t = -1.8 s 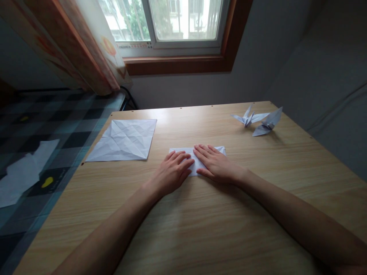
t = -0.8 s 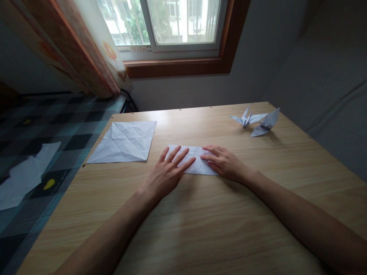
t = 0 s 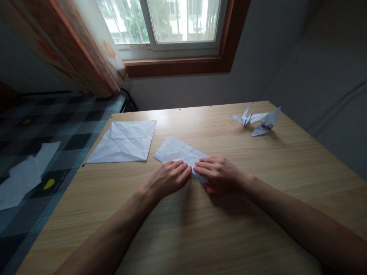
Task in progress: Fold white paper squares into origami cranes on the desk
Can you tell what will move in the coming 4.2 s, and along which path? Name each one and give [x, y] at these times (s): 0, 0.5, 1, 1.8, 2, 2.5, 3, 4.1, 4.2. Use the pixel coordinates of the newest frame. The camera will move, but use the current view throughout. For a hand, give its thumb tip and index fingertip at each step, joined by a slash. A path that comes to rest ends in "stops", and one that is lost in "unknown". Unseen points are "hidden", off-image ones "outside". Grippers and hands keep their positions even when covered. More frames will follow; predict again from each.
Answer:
partly folded white origami paper: [188, 159] [188, 157] [185, 156] [185, 157] [184, 157] [181, 153] [182, 147] [193, 163] [189, 162]
left hand: [192, 175]/[189, 173] [187, 174]/[192, 168] [187, 170]/[183, 174] [183, 170]/[194, 161] [188, 170]/[193, 160] [185, 166]/[187, 163] [181, 157]/[174, 149] [184, 167]/[182, 151] [187, 170]/[182, 151]
right hand: [206, 182]/[195, 172] [208, 170]/[200, 172] [204, 169]/[206, 169] [203, 159]/[197, 154] [205, 162]/[196, 162] [219, 154]/[213, 153] [207, 165]/[197, 163] [211, 170]/[206, 170] [211, 163]/[204, 160]

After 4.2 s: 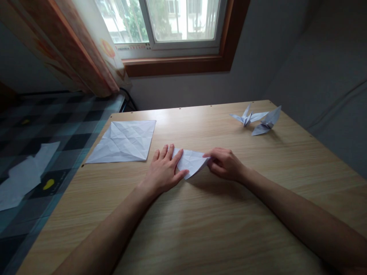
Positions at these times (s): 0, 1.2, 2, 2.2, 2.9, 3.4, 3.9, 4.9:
partly folded white origami paper: [189, 162] [190, 163] [191, 162] [190, 162] [191, 161] [194, 164] [198, 160] [191, 156]
left hand: [187, 170]/[182, 150] [189, 171]/[187, 153] [188, 175]/[181, 151] [188, 176]/[180, 150] [188, 176]/[180, 151] [191, 180]/[184, 150] [188, 167]/[181, 144] unknown
right hand: [211, 163]/[204, 160] [191, 181]/[191, 156] [199, 175]/[205, 147] [193, 192]/[189, 157] [203, 174]/[204, 150] [202, 168]/[197, 148] [203, 157]/[203, 159] [192, 174]/[193, 154]

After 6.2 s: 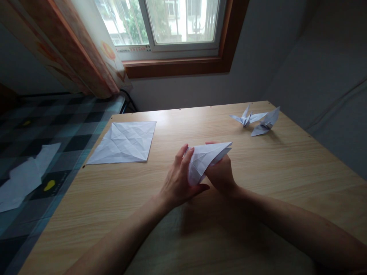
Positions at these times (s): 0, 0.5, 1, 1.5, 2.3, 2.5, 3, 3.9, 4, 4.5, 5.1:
partly folded white origami paper: [202, 159] [196, 163] [195, 169] [195, 171] [195, 173] [195, 172] [193, 172] [196, 163] stops
left hand: [207, 187]/[193, 148] [190, 165]/[187, 147] [179, 170]/[193, 160] [191, 177]/[189, 167] [198, 189]/[194, 156] [197, 189]/[192, 157] [195, 183]/[189, 155] [192, 185]/[194, 167] [192, 183]/[194, 167] [190, 178]/[190, 169] [187, 166]/[182, 169]
right hand: [198, 159]/[207, 147] [205, 158]/[199, 151] [210, 164]/[196, 162] [199, 173]/[199, 166] [197, 185]/[192, 162] [198, 183]/[194, 156] [195, 194]/[192, 163] [214, 170]/[200, 153] [211, 176]/[196, 161] [204, 173]/[206, 172] [201, 164]/[206, 167]

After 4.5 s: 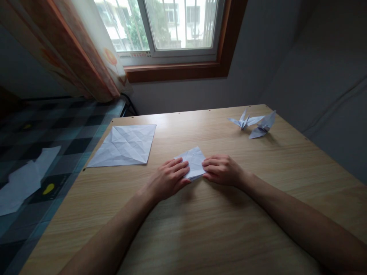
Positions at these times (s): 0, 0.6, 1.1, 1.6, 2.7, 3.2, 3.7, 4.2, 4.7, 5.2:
partly folded white origami paper: [193, 163] [193, 165] [193, 164] [193, 165] [193, 169] [193, 168] [194, 170] [195, 171] [194, 169] [193, 169]
left hand: [190, 181]/[190, 172] [186, 168]/[181, 172] [187, 171]/[193, 169] [186, 175]/[190, 174] [189, 176]/[191, 165] [188, 183]/[192, 164] [188, 184]/[192, 164] [193, 184]/[194, 165] [191, 183]/[193, 164] [192, 184]/[191, 163]
right hand: [204, 175]/[206, 174] [200, 167]/[205, 169] [200, 168]/[200, 169] [207, 176]/[206, 181] [192, 210]/[189, 208] [210, 175]/[193, 169] [204, 170]/[202, 173] [200, 165]/[197, 162] [200, 177]/[198, 180] [202, 179]/[195, 180]

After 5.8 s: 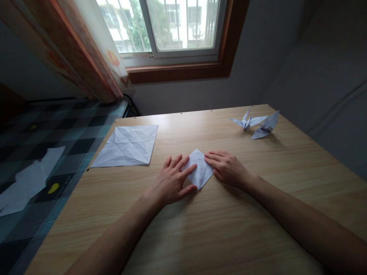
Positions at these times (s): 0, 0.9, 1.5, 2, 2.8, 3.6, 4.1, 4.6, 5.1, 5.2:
left hand: [196, 187]/[197, 166] [194, 185]/[195, 159] [194, 183]/[189, 180] [194, 183]/[194, 168] [192, 178]/[188, 176] [194, 181]/[188, 176] [186, 172]/[184, 174] [187, 171]/[184, 178] [193, 180]/[187, 176] [191, 185]/[187, 173]
right hand: [214, 167]/[203, 160] [211, 164]/[208, 168] [214, 184]/[201, 161] [212, 185]/[201, 165] [220, 174]/[204, 167] [211, 168]/[209, 171] [213, 167]/[210, 170] [199, 176]/[189, 173] [196, 178]/[185, 174] [198, 179]/[186, 171]

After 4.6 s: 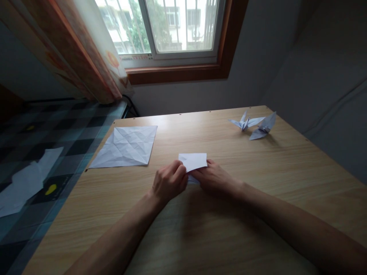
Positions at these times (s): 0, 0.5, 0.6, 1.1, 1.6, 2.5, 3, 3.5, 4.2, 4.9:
left hand: [186, 172]/[183, 178] [192, 180]/[185, 177] [190, 185]/[186, 174] [185, 177]/[188, 174] [192, 174]/[188, 174] [185, 164]/[181, 143] [186, 165]/[181, 143] [185, 163]/[180, 145] [183, 160]/[183, 152] [182, 163]/[182, 167]
right hand: [198, 177]/[187, 174] [195, 179]/[183, 174] [196, 180]/[184, 172] [206, 178]/[188, 171] [209, 178]/[201, 180] [200, 180]/[202, 185] [199, 183]/[199, 184] [198, 185]/[198, 185] [196, 188]/[194, 184] [194, 192]/[191, 187]

